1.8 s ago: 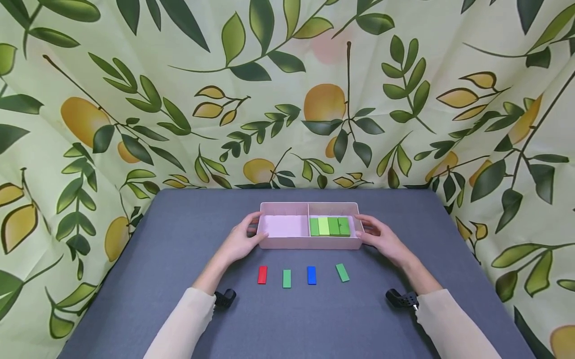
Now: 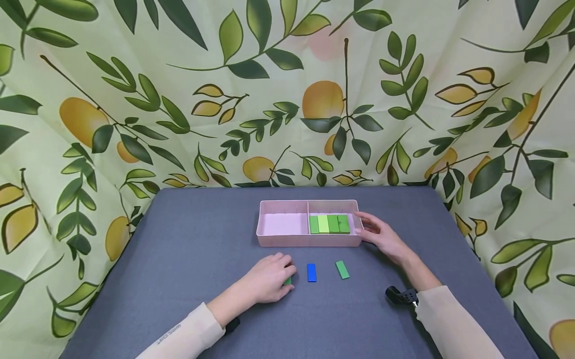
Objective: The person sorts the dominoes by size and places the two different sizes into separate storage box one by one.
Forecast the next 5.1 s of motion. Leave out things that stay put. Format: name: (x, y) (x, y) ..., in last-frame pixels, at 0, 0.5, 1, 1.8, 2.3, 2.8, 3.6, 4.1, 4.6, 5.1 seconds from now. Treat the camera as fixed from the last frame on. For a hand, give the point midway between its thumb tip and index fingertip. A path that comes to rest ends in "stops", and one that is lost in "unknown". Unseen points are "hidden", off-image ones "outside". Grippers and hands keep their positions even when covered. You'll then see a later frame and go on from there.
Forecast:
green domino: (287, 279) (290, 283) (291, 274) (295, 239) (297, 222) (299, 218) (303, 224) stops
left hand: (295, 284) (295, 287) (297, 278) (301, 242) (305, 224) (307, 223) (306, 230) (307, 229) (307, 229) (303, 221)

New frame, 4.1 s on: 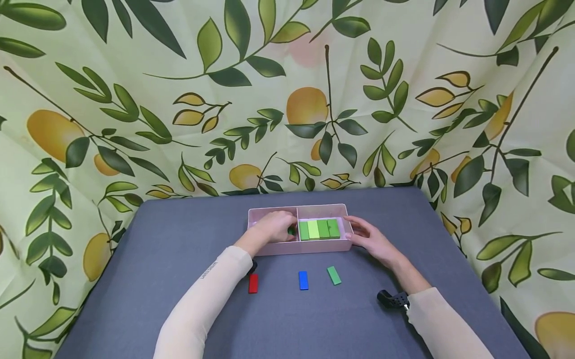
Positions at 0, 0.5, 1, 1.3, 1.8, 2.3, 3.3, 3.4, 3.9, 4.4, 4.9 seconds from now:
blue domino: (304, 280) (304, 280) (304, 280) (304, 280) (304, 280) (304, 280) (304, 285) (304, 286) (299, 278) (298, 261) (294, 244)
left hand: (297, 235) (296, 235) (292, 227) (291, 229) (296, 245) (305, 270) (311, 289) (310, 289) (304, 280) (303, 264) (299, 247)

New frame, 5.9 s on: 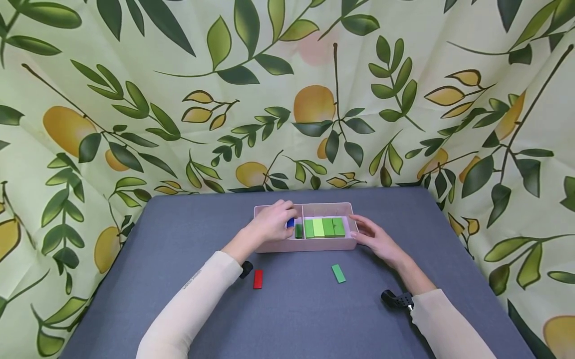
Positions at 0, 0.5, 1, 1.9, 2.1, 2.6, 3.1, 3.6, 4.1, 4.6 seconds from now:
left hand: (298, 224) (297, 227) (300, 233) (299, 227) (299, 227) (292, 233) (282, 247) (270, 267) (264, 283) (265, 286)

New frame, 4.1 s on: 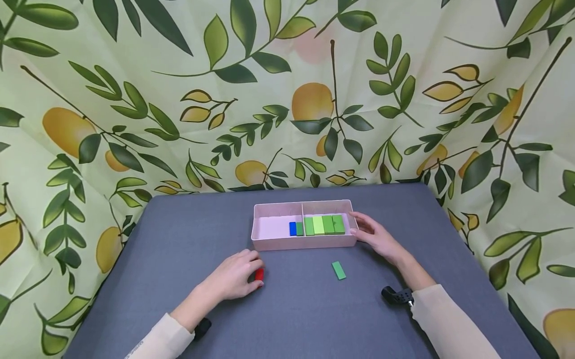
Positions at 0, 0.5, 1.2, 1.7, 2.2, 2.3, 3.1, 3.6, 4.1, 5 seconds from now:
red domino: (259, 276) (259, 280) (268, 261) (278, 242) (282, 228) (283, 227) (283, 223) (285, 226) stops
left hand: (265, 281) (266, 284) (275, 264) (285, 245) (289, 229) (290, 228) (290, 226) (292, 233) (295, 231) (296, 225)

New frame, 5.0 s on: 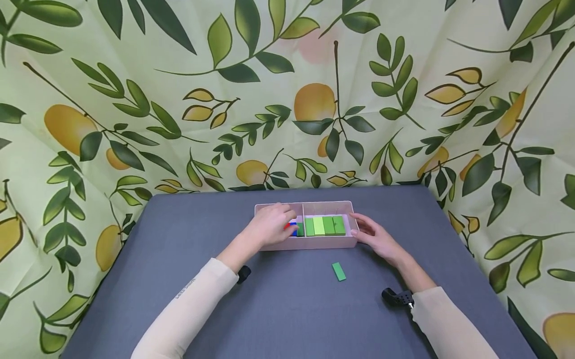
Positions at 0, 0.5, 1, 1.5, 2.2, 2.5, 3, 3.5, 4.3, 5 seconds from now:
green domino: (339, 271) (339, 271) (339, 271) (339, 271) (338, 278) hidden hidden hidden (286, 232) (281, 222)
left hand: (297, 226) (314, 238) (337, 261) (346, 278) (345, 282) (339, 282) (320, 277) (308, 263) (289, 234) (286, 225)

